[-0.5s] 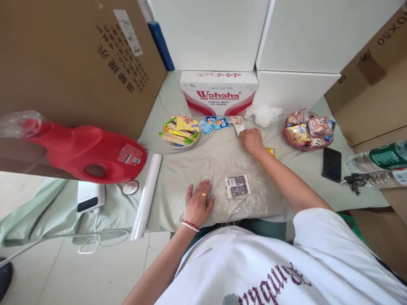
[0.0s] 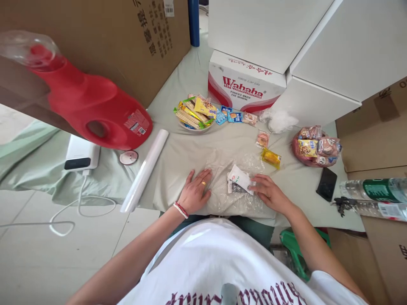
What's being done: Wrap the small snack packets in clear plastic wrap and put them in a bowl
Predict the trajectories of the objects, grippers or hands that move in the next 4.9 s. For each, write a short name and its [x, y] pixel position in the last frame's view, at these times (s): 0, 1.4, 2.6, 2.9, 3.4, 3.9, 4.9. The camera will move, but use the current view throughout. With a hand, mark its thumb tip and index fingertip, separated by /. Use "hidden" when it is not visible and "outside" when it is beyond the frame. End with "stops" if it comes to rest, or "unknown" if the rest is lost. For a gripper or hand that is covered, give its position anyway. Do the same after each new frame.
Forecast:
white snack packet: [240, 178] [228, 180] [229, 173] [229, 173] [224, 174] [230, 177] [229, 172]
clear plastic wrap sheet: [234, 185] [231, 177] [232, 173] [230, 171] [230, 178] [236, 179] [228, 173]
left hand: [208, 190]/[215, 174] [208, 190]/[216, 175] [210, 174]/[210, 177] [212, 170]/[206, 161] [211, 171]/[211, 173] [231, 184]/[230, 181] [215, 188]/[218, 179]
right hand: [256, 191]/[247, 189] [235, 188]/[229, 172] [256, 169]/[253, 168] [232, 160]/[236, 147] [231, 188]/[220, 180] [252, 181]/[257, 172] [219, 182]/[215, 171]

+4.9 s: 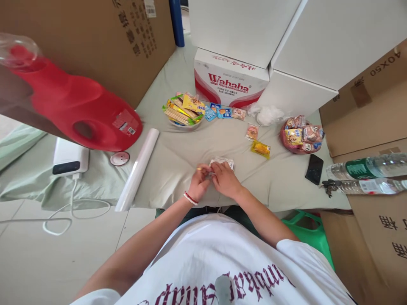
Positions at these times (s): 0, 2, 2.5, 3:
white snack packet: [222, 165] hidden hidden [313, 129]
clear plastic wrap sheet: [221, 167] hidden hidden [313, 130]
left hand: [209, 181]/[211, 172] [201, 178]/[197, 174] [189, 190]/[193, 184] [189, 189]/[194, 184]

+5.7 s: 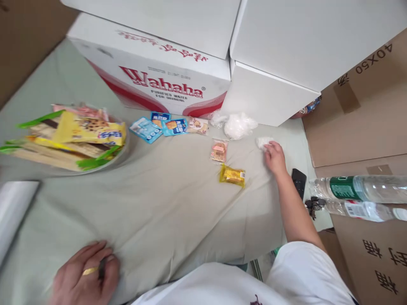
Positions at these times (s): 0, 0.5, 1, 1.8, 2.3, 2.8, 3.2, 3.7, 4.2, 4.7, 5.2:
clear plastic wrap sheet: [263, 143] [177, 250] [167, 273] [196, 257] [182, 245] [149, 238] [167, 216] [177, 219] [175, 215] [172, 214] [169, 219]
bunch of blue snack packets: [159, 126] [159, 126] [159, 126] [159, 126] [159, 126] [159, 126] [159, 126] [159, 126] [165, 127] [153, 130] [151, 120]
left hand: [114, 257]/[112, 254] [156, 269]/[163, 233] [135, 281]/[147, 260] [183, 293]/[185, 285] [155, 268]/[149, 270] [81, 291]/[72, 276] [151, 240]/[161, 218] [148, 244]/[145, 213] [144, 243]/[146, 216] stops
right hand: [265, 151]/[264, 147] [187, 249]/[187, 245] [202, 260]/[210, 245] [220, 235]/[222, 232] [166, 283]/[180, 253] [195, 262]/[199, 249] [185, 226]/[195, 204] [210, 178]/[212, 177] [175, 131]/[183, 122] [144, 137]/[155, 126] [154, 121]/[165, 118]

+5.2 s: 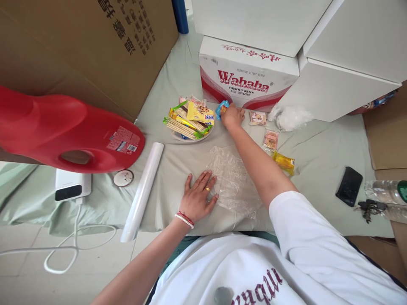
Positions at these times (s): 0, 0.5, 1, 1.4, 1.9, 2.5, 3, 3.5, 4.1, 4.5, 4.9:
clear plastic wrap sheet: [233, 183] [237, 185] [238, 192] [237, 196] [237, 194] [239, 193] [236, 188] [235, 188] [237, 196] [248, 201] [240, 198]
bunch of blue snack packets: [223, 108] [277, 156] [304, 190] [236, 201] [238, 198] [238, 196] [238, 196] [240, 197] [236, 195] [238, 197] [237, 199]
left hand: [216, 194]/[217, 177] [218, 196]/[218, 179] [226, 216]/[221, 191] [227, 216]/[220, 191] [213, 213]/[215, 193] [206, 210]/[213, 207] [203, 181]/[206, 176] [227, 198]/[236, 190] [213, 184]/[210, 184] [248, 204]/[247, 197] [240, 211]/[249, 199]
right hand: [223, 110]/[229, 108] [275, 157]/[278, 150] [300, 192]/[302, 189] [234, 196]/[237, 194] [240, 196]/[238, 181] [256, 224]/[256, 222] [262, 177]/[261, 169] [242, 185]/[233, 178] [238, 204]/[227, 198] [241, 215]/[233, 212] [261, 202]/[262, 199]

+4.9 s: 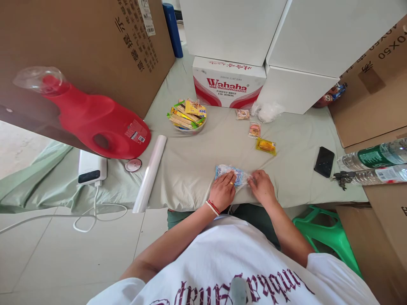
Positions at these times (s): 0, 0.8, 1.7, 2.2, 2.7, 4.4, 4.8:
clear plastic wrap sheet: [232, 176] [227, 174] [227, 170] [261, 139] [283, 119] stops
bunch of blue snack packets: [229, 175] [228, 174] [227, 169] [262, 138] [283, 119] stops
clear plastic bowl: [188, 123] [188, 123] [188, 123] [188, 123] [188, 123] [222, 123] [195, 193]
pile of assorted snack packets: [187, 115] [187, 115] [187, 115] [187, 115] [187, 115] [234, 124] [226, 125]
left hand: [233, 186]/[239, 175] [216, 179]/[223, 174] [222, 179]/[216, 159] [202, 186]/[206, 172] [203, 186]/[207, 172] [218, 124]/[218, 130] [178, 182]/[188, 186]
right hand: [249, 176]/[251, 176] [218, 183]/[215, 177] [222, 177]/[217, 171] unknown

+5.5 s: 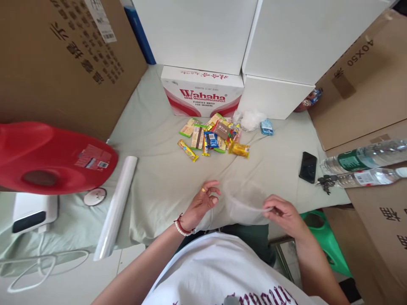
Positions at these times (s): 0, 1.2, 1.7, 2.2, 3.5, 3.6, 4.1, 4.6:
clear plastic wrap sheet: [267, 127] hidden [303, 117] hidden [278, 137] stops
bunch of blue snack packets: [267, 127] hidden [303, 117] hidden [278, 137] stops
clear plastic bowl: [245, 203] hidden [278, 142] stops
clear plastic wrap sheet: hidden hidden hidden hidden hidden [246, 155] [222, 212] [221, 220]
left hand: [217, 199]/[220, 188] [168, 204]/[171, 201] [168, 205]/[171, 202] [168, 205]/[171, 201] [165, 210]/[169, 206] [164, 210]/[168, 207] [225, 222]/[218, 203] [220, 226]/[216, 214]

